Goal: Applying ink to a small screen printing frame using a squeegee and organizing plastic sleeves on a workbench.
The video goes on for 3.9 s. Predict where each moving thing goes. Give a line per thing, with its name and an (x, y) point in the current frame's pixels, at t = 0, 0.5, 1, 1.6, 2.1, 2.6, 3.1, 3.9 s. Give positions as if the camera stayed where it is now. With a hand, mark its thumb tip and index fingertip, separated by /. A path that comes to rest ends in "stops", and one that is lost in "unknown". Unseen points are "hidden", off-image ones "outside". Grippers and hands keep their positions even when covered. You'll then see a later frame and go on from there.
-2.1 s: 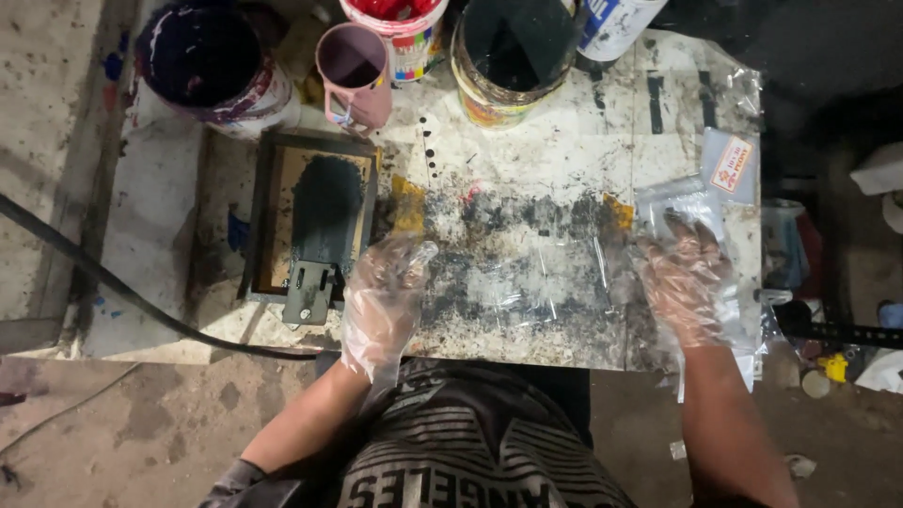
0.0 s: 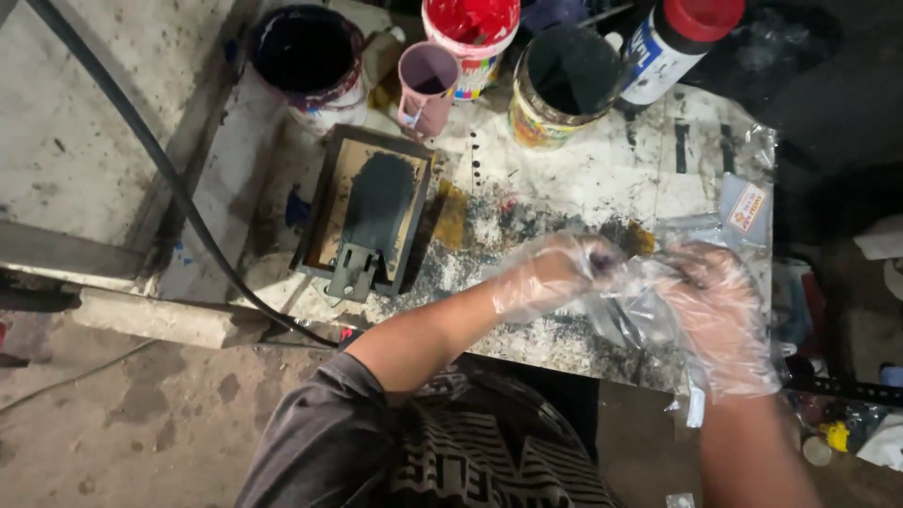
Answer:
clear plastic sleeve strip: (628, 299) (604, 270) (573, 270) (560, 262) (561, 273) (572, 278) (579, 239) (507, 221)
left hand: (596, 285)/(619, 262) (557, 252)/(574, 235) (558, 249)/(576, 233) (505, 194)/(529, 194) (566, 160)/(594, 183) (546, 239)/(574, 225) (470, 166)/(475, 161) (474, 167)/(472, 170)
right hand: (656, 279)/(677, 250) (689, 237)/(688, 292) (624, 267)/(592, 263) (632, 297)/(625, 278) (639, 276)/(607, 278) (593, 280)/(561, 319) (740, 296)/(742, 276) (749, 357)/(765, 391)

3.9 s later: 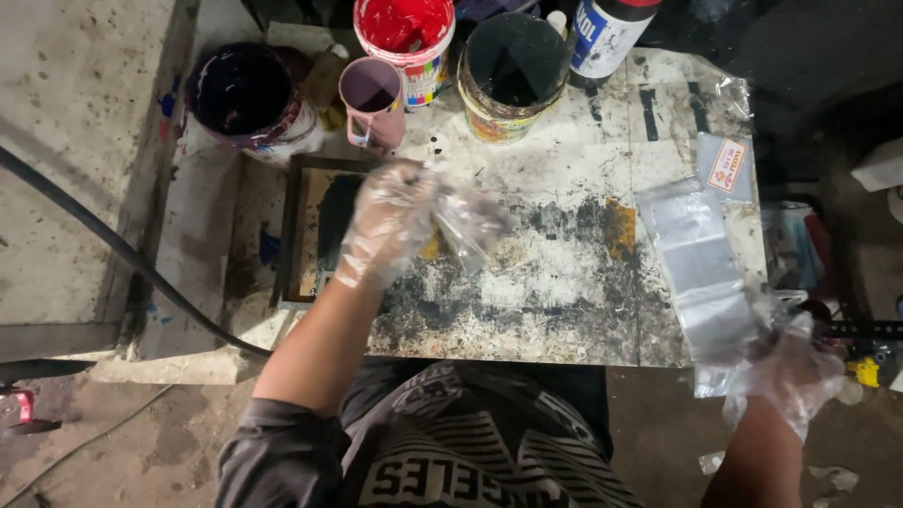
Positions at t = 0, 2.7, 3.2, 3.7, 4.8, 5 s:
clear plastic sleeve strip: (473, 229) (535, 244) (543, 234) (510, 260) (519, 251) (520, 268)
left hand: (430, 179)/(427, 183) (459, 334)/(485, 320) (463, 267)/(452, 204) (411, 255)/(369, 222) (466, 316)/(499, 269) (438, 347)/(481, 263)
right hand: (756, 317)/(778, 350) (614, 218)/(624, 239) (677, 242)/(672, 244) (654, 280)/(632, 256) (604, 211)/(642, 250) (656, 246)/(637, 226)

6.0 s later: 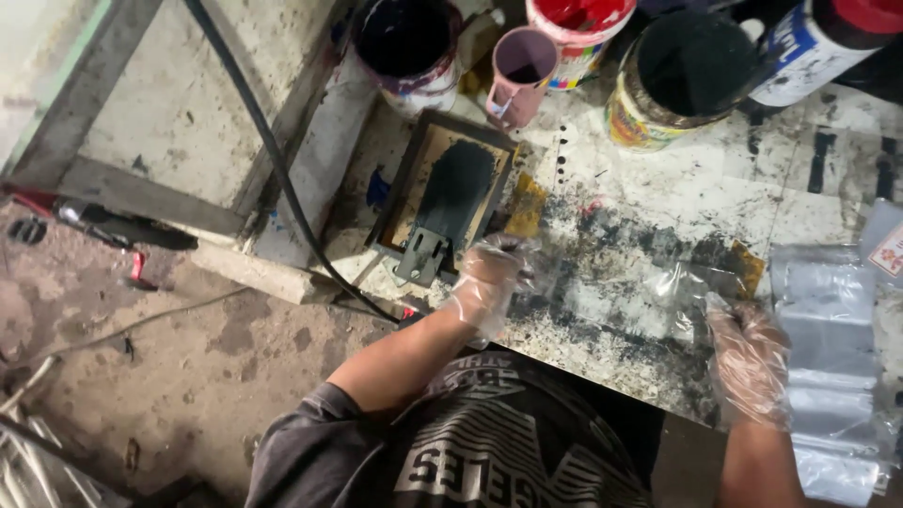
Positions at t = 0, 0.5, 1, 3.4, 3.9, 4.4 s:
clear plastic sleeve strip: (621, 289) (627, 278) (617, 246) (618, 284) stops
left hand: (499, 278)/(514, 237) (520, 223)/(541, 215) (605, 324)/(644, 279) (515, 268)/(510, 244) (482, 251)/(485, 234) (495, 258)/(516, 219)
right hand: (753, 332)/(713, 306) (735, 298)/(725, 306) (735, 261)/(704, 215) (738, 342)/(754, 327) (735, 333)/(751, 325) (725, 292)/(736, 301)

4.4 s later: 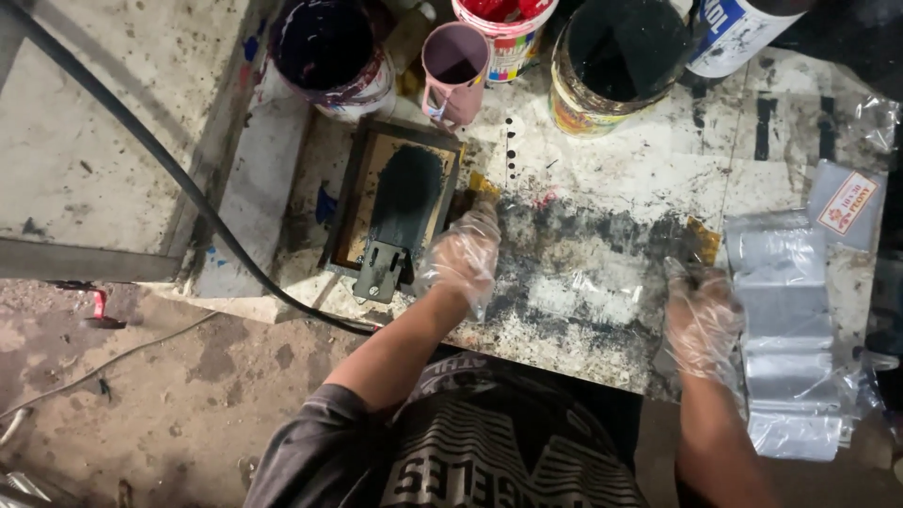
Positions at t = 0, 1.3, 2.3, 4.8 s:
left hand: (458, 260)/(475, 218) (465, 228)/(498, 211) (455, 238)/(482, 221) (358, 214)/(356, 220)
right hand: (689, 267)/(700, 275) (704, 286)/(694, 269) (689, 283)/(683, 264) (592, 299)/(589, 289)

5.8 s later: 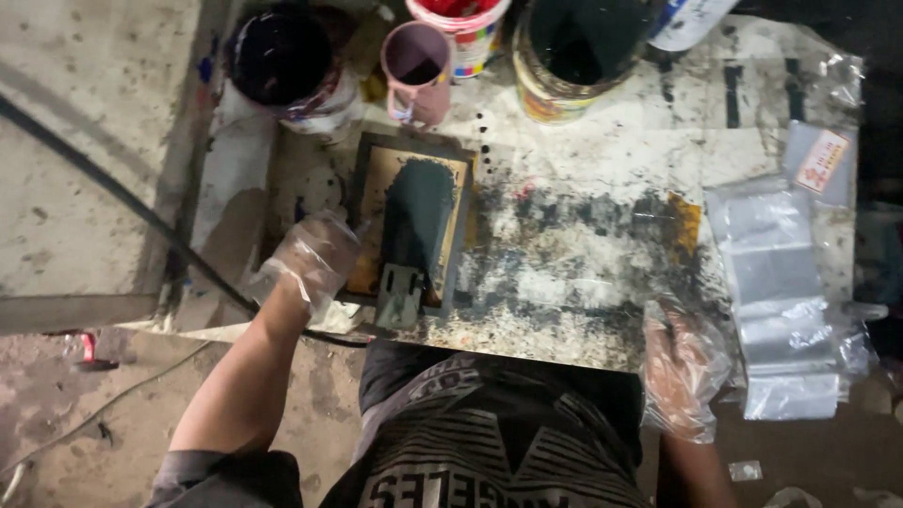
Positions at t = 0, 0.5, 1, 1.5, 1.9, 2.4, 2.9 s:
small wooden screen printing frame: (411, 226) (564, 240) (625, 253) (647, 256) (633, 252) (633, 253) (660, 256)
left hand: (325, 211)/(324, 237) (487, 218)/(489, 219) (542, 242)/(533, 243) (575, 242)/(561, 246) (559, 233)/(556, 239) (559, 241)/(544, 248) (589, 253)/(550, 252)
right hand: (643, 303)/(657, 310) (663, 343)/(672, 333) (700, 353)/(713, 342) (681, 364)/(708, 338) (690, 359)/(716, 346) (714, 355)/(725, 346) (681, 344)/(679, 339)

